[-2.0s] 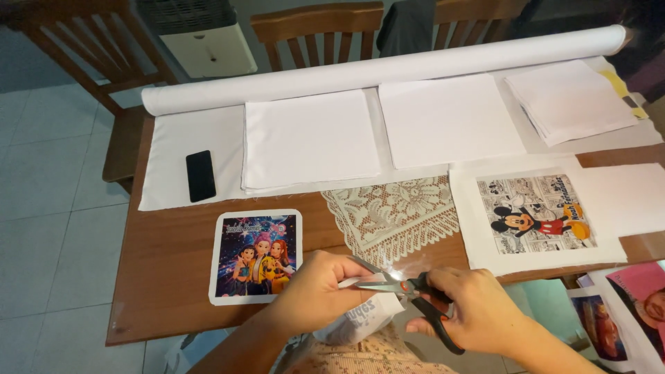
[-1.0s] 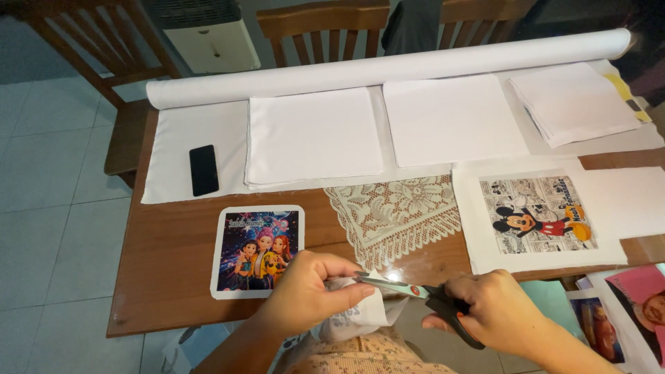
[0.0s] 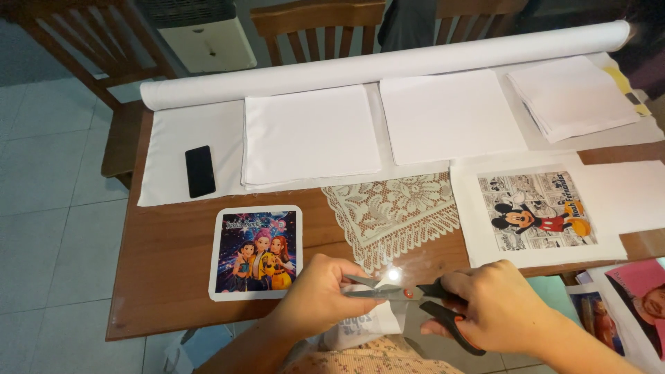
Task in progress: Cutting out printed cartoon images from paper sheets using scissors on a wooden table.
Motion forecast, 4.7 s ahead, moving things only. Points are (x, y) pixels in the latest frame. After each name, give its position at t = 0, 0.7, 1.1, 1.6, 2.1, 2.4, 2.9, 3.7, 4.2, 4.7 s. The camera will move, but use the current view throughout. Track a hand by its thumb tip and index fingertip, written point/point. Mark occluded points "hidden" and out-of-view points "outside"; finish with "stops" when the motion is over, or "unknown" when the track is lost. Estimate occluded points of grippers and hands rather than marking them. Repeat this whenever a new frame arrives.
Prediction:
black-handled scissors: (414, 295) (424, 268) (521, 242) (424, 282) (420, 286) (425, 290) (432, 293) (424, 293) (427, 282) (410, 291)
small trimmed Mickey Mouse print: (364, 320) (375, 310) (401, 277) (374, 304) (371, 311) (371, 315) (364, 317) (371, 325) (376, 317) (378, 318)
left hand: (382, 301)/(375, 302) (393, 304)/(397, 273) (348, 264)/(355, 256) (383, 283)/(394, 282) (387, 292)/(393, 285) (384, 291)/(395, 282) (380, 296)/(377, 297) (387, 302)/(380, 304) (392, 295)/(386, 298) (397, 304)/(399, 300)
right hand: (426, 325)/(461, 305) (406, 304)/(427, 303) (478, 269)/(490, 276) (422, 328)/(449, 299) (420, 328)/(452, 305) (431, 327)/(463, 308) (438, 326)/(471, 309) (434, 326)/(469, 306) (423, 321)/(455, 312) (411, 321)/(439, 305)

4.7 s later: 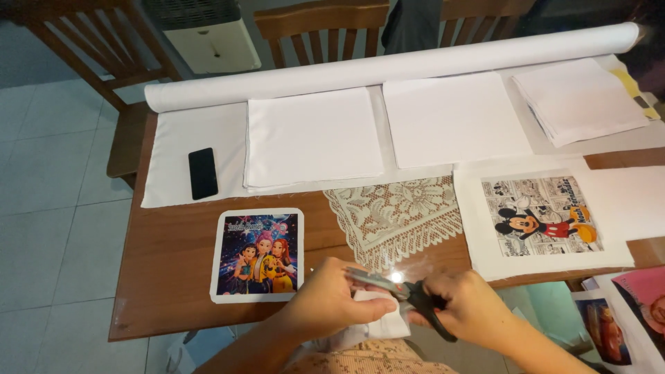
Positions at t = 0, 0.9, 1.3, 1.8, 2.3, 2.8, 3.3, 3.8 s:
black-handled scissors: (407, 293) (332, 202) (279, 192) (305, 184) (276, 287) (286, 287) (394, 262) (468, 343)
small trimmed Mickey Mouse print: (372, 320) (247, 242) (249, 228) (240, 195) (262, 237) (263, 244) (244, 245) (242, 234)
left hand: (392, 306)/(395, 302) (218, 190)/(224, 186) (233, 200)/(241, 199) (190, 175)/(195, 169) (207, 273)/(218, 267) (228, 283)/(236, 266) (243, 268)/(228, 243) (395, 245)/(390, 210)
right hand: (407, 323)/(436, 307) (331, 222)/(337, 217) (262, 229)/(269, 206) (296, 197)/(300, 188) (299, 272)/(287, 270) (304, 284)/(294, 277) (390, 270)/(400, 263) (449, 332)/(455, 337)

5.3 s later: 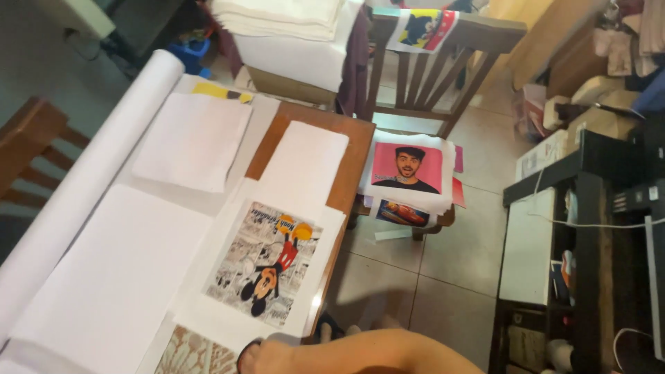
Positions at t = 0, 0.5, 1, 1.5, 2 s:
black-handled scissors: (249, 353) (265, 302) (282, 251) (297, 200) (279, 310)
Mickey Mouse print with wide white border: (265, 265) (265, 265) (265, 265) (244, 221) (239, 270)

